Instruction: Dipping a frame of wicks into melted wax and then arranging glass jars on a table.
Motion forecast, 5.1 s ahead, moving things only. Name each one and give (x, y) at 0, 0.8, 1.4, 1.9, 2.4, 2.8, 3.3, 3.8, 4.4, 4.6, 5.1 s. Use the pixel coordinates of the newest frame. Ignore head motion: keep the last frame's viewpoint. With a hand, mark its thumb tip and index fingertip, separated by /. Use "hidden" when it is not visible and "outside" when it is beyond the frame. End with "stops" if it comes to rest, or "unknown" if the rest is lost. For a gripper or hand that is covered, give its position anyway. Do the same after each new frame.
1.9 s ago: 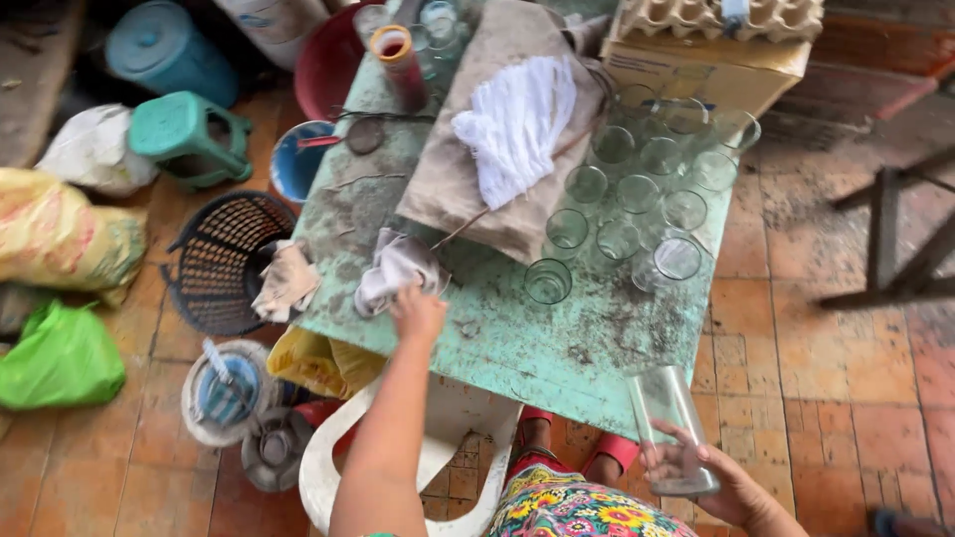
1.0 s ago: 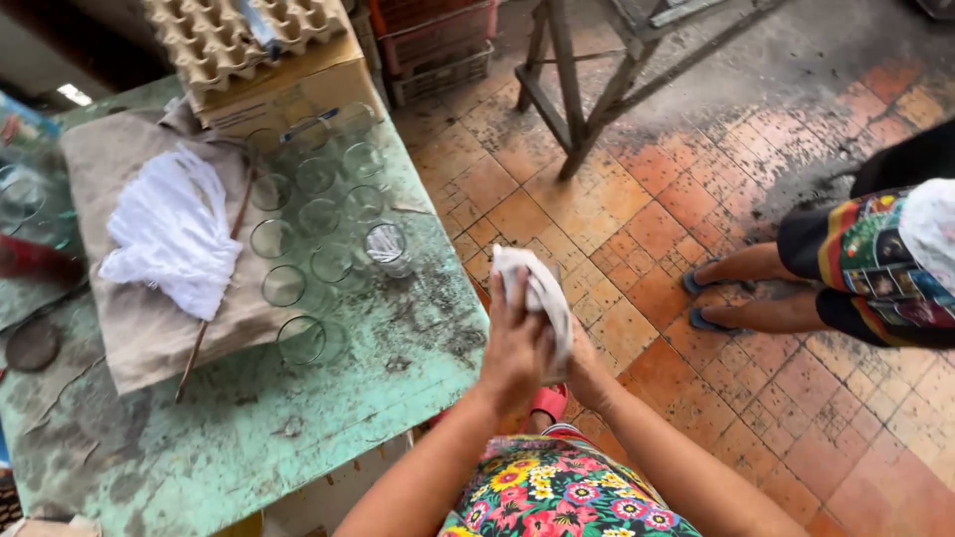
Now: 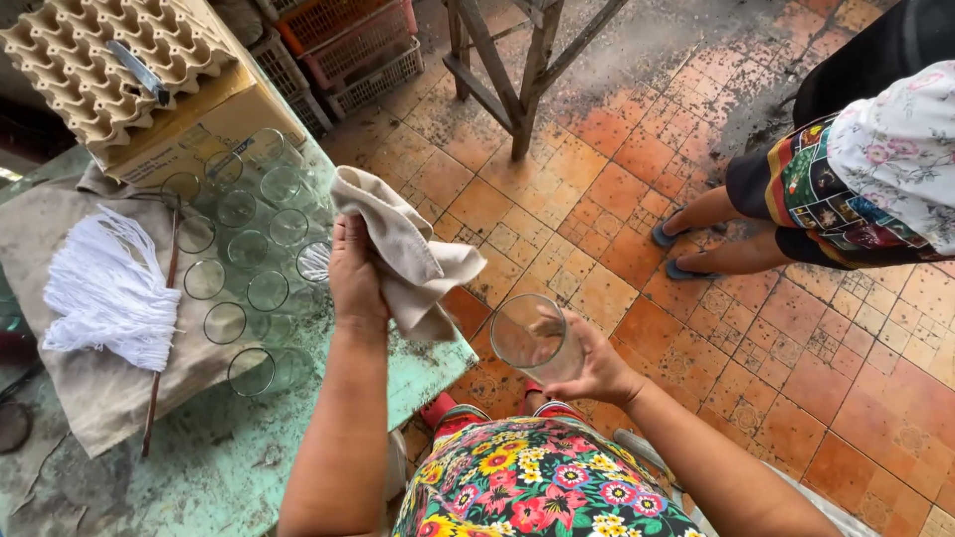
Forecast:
white wiping cloth: (406, 257) (477, 326) (368, 509) outside outside (283, 477) (337, 436) (303, 429) (286, 413) (326, 445) (354, 418)
clear glass jar: (537, 339) (536, 357) (379, 335) (321, 330) (306, 333) (336, 383) (350, 391) (341, 400) (385, 405) (398, 419) (382, 410)
left hand: (354, 210)/(369, 209) (450, 264)/(460, 304) (357, 465)/(359, 475) (327, 523)/(334, 531) (333, 494)/(342, 502) (238, 485)/(260, 467) (300, 418)/(282, 395) (285, 416)/(265, 389) (312, 453)/(309, 408) (346, 473)/(350, 432) (374, 456)/(375, 424)
right hand: (541, 397)/(538, 308) (562, 348)/(512, 345) (377, 373)/(385, 322) (308, 357)/(331, 306) (297, 363)/(304, 309) (335, 366)/(317, 349) (344, 365)/(334, 364) (325, 383)/(318, 372) (366, 401)/(352, 396) (367, 402)/(368, 420) (359, 447)/(342, 386)

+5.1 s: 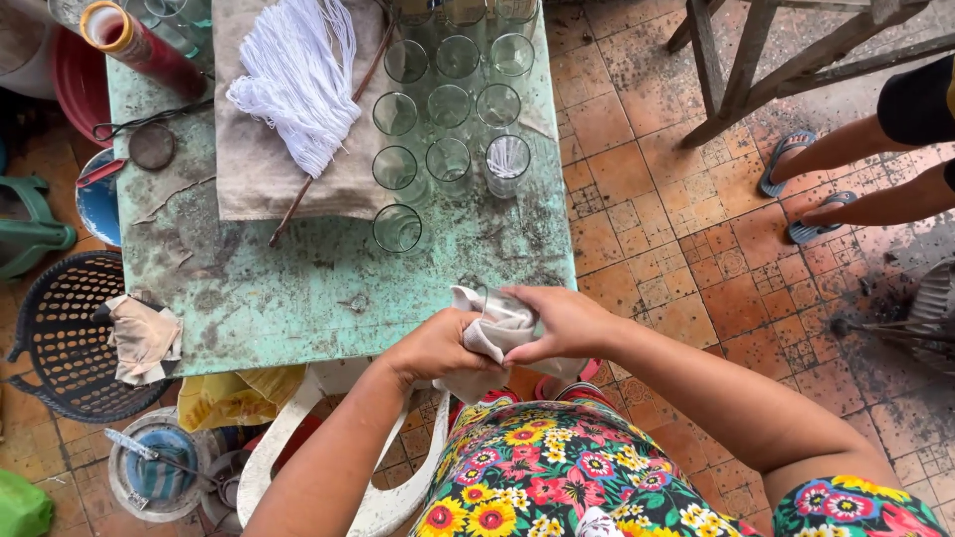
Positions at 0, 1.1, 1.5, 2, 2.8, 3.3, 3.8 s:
white wiping cloth: (492, 328) (375, 385) (371, 409) (378, 388) (404, 297) stops
clear glass jar: (534, 340) (490, 258) (448, 217) (450, 221) stops
left hand: (498, 373)/(508, 344) (371, 377)/(359, 365) (370, 401)/(360, 389) (374, 339)/(360, 339) (403, 253)/(399, 253) stops
right hand: (504, 363)/(498, 293) (476, 275)/(496, 232) (434, 240)/(465, 197) (437, 247)/(472, 201) (436, 251)/(477, 211) stops

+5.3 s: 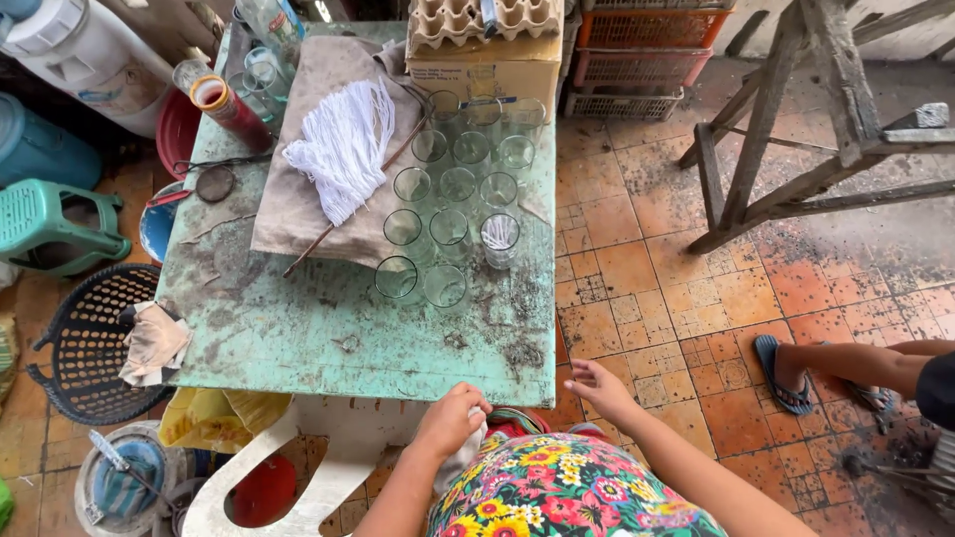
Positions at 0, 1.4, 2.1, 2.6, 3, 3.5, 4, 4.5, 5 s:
white wiping cloth: (466, 445) (549, 383) (543, 407) (455, 394) (433, 376) (452, 392) (528, 382) (517, 460) (497, 435)
glass jar holding short white wicks: (500, 237) (515, 316) (498, 358) (405, 351) (383, 333) stops
clear glass jar: (498, 192) (498, 192) (498, 192) (498, 192) (498, 192) (498, 192) (511, 209) (478, 341) (438, 341)
left hand: (483, 415)/(486, 417) (530, 340)/(502, 312) (518, 368)/(508, 369) (427, 361)/(422, 362) (404, 343)/(398, 344) (423, 355)/(411, 352) (512, 338)/(501, 328) (489, 411)/(480, 410) (471, 394)/(436, 384)
right hand: (567, 385)/(571, 363) (534, 317)/(532, 308) (520, 277)/(507, 263) (546, 237)/(538, 222) (558, 249)/(550, 235) (533, 219)/(524, 196) (529, 222)/(531, 220) (502, 342)/(497, 339) (462, 351)/(457, 346)

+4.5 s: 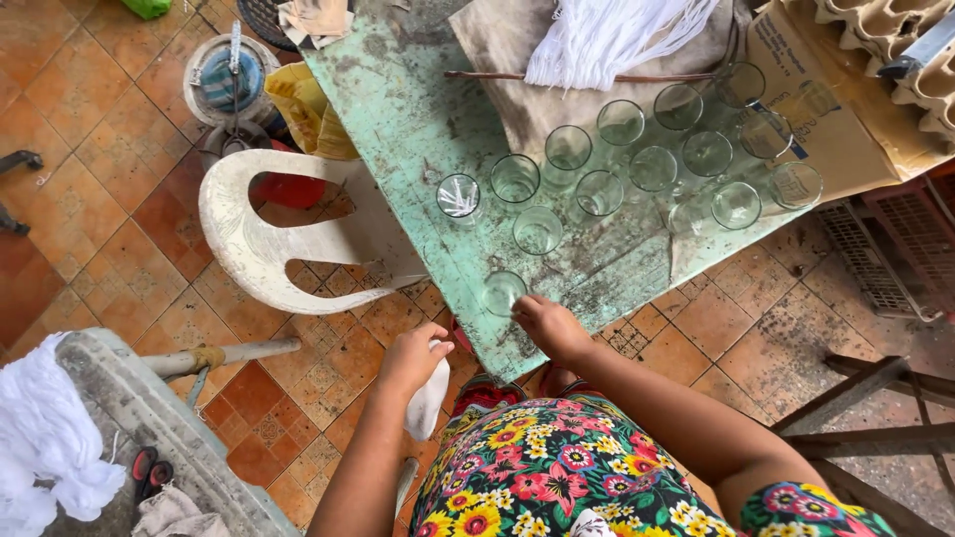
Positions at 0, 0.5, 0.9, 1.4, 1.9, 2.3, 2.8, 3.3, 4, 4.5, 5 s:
white wiping cloth: (427, 397) (434, 370) (455, 364) (477, 396) (477, 416) (351, 355) (408, 176) (432, 171) (332, 335) (436, 376) (342, 382)
clear glass jar: (504, 294) (481, 257) stops
clear glass jar: (727, 207) (727, 207) (727, 207) (705, 226) (524, 354) (393, 278) (453, 116) (475, 115) stops
clear glass jar: (786, 188) (786, 188) (786, 188) (786, 188) (786, 188) (786, 188) (786, 188) (786, 188) (784, 193) (571, 331) (395, 313)
left hand: (450, 347)/(447, 337) (452, 324)/(440, 287) (476, 321)/(464, 277) (506, 352)/(505, 319) (503, 369)/(513, 336) (380, 307)/(380, 305) (437, 140)/(438, 139) (459, 134)/(465, 133) (350, 286)/(352, 268) (484, 354)/(505, 297) (382, 346)/(381, 329)
right hand: (518, 317)/(517, 310) (487, 284)/(488, 276) (623, 266)/(629, 246) (690, 250)/(694, 248) (538, 369)/(541, 371) (430, 351)/(410, 312) (444, 421)/(460, 442) (498, 390)/(513, 394) (761, 205)/(767, 211) (588, 354)/(592, 349) (408, 339)/(404, 316)

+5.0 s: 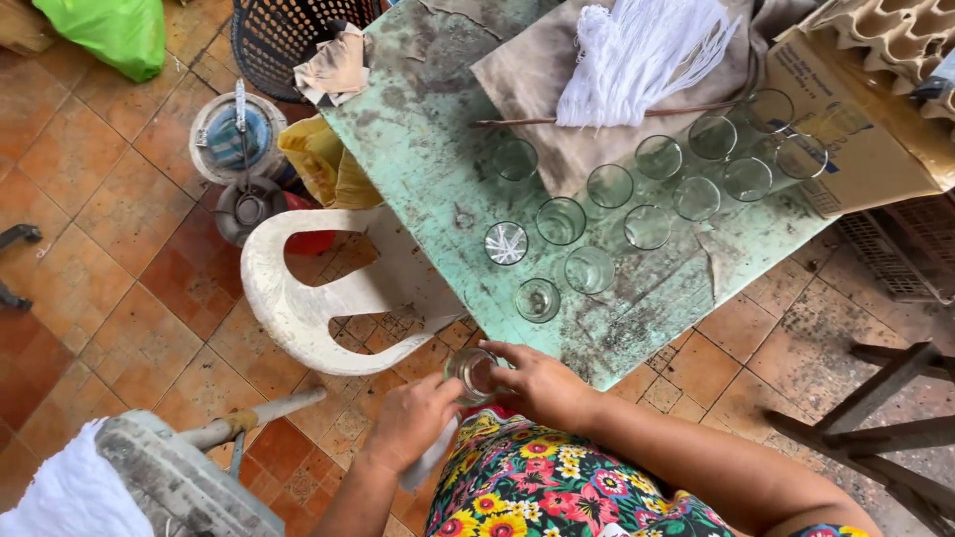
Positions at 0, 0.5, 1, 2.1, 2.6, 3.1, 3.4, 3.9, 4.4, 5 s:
white wiping cloth: (430, 452) (415, 282) (441, 261) (414, 296) (436, 424) (481, 496) (506, 521) (601, 460) (481, 361) (359, 261)
clear glass jar: (473, 374) (432, 212) (465, 195) stops
clear glass jar: (742, 182) (742, 182) (742, 182) (742, 182) (742, 182) (742, 182) (745, 183) (702, 359) (538, 398) (373, 182)
left hand: (462, 408)/(459, 391) (434, 242)/(427, 242) (459, 220)/(459, 219) (432, 255)/(433, 220) (467, 384)/(471, 364) (496, 447)/(489, 425) (518, 465)/(509, 446) (618, 424)/(623, 378) (536, 434)/(533, 417) (373, 212)/(372, 214)
right hand: (492, 401)/(484, 377) (564, 404)/(560, 369) (596, 414)/(602, 387) (589, 417)/(597, 389) (648, 340)/(659, 315) (741, 216)/(757, 183) (742, 209)/(742, 205) (738, 372)/(733, 368) (564, 419)/(561, 414) (566, 392)/(557, 366)

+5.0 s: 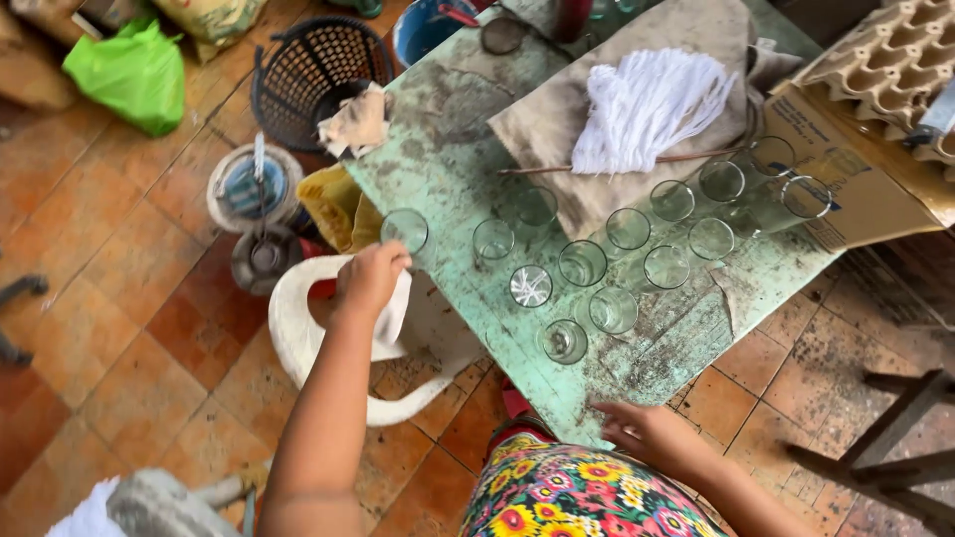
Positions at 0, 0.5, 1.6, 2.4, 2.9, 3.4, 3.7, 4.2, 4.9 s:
white wiping cloth: (392, 309) (463, 214) (444, 270) (557, 451) (511, 468) (384, 364) (431, 269) (446, 265) (451, 478)
clear glass jar: (404, 233) (477, 153) (492, 161) stops
clear glass jar: (795, 200) (795, 200) (795, 200) (831, 244) (640, 419) (413, 283) (441, 201) (459, 197) (489, 195)
left hand: (407, 262)/(404, 262) (472, 171)/(476, 175) (463, 223)/(458, 197) (562, 401)/(558, 367) (617, 458)/(632, 423) (410, 307)/(401, 313) (440, 225)/(435, 225) (451, 219)/(456, 203) (448, 437)/(430, 415)
right hand: (605, 434)/(593, 407) (662, 505)/(664, 481) (745, 386)/(777, 345) (828, 270)/(836, 272) (665, 452)/(672, 443) (523, 439)/(513, 344) (655, 438)/(657, 391) (712, 462)/(719, 426) (798, 234)/(828, 195)

